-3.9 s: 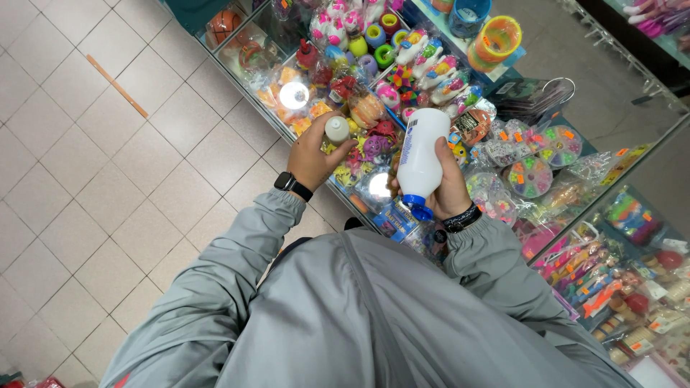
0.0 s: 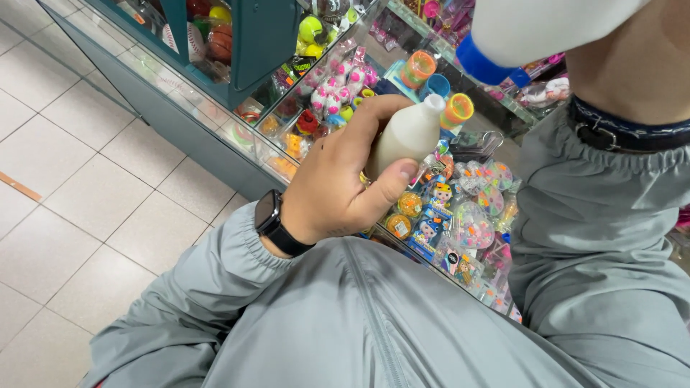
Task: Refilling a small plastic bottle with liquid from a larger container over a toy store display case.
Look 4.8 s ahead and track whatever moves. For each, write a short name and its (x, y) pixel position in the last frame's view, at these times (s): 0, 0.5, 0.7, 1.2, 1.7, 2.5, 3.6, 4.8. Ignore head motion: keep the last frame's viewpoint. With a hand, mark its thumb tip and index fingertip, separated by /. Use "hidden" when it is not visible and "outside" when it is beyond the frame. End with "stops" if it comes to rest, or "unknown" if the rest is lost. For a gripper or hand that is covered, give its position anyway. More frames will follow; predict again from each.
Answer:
small translucent plastic bottle: (405, 138) (392, 146) (387, 151) (384, 157) (401, 142) (395, 129) (395, 132) (391, 136)
large white bottle with blue cap: hidden hidden (637, 45) (625, 28) outside (540, 2) (539, 6) (537, 11)
left hand: (411, 165)/(409, 112) (400, 168)/(397, 119) (392, 175)/(390, 125) (391, 180)/(383, 138) (408, 166)/(402, 119) (402, 153)/(393, 104) (403, 156)/(394, 104) (400, 161)/(390, 109)

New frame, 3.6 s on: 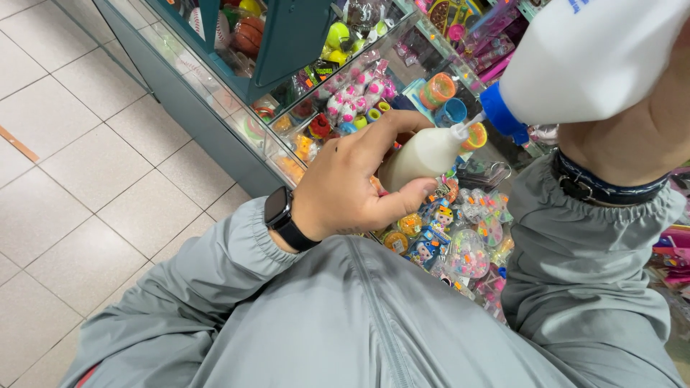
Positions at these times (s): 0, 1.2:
right hand: (681, 37)/outside (670, 67)/(597, 40)

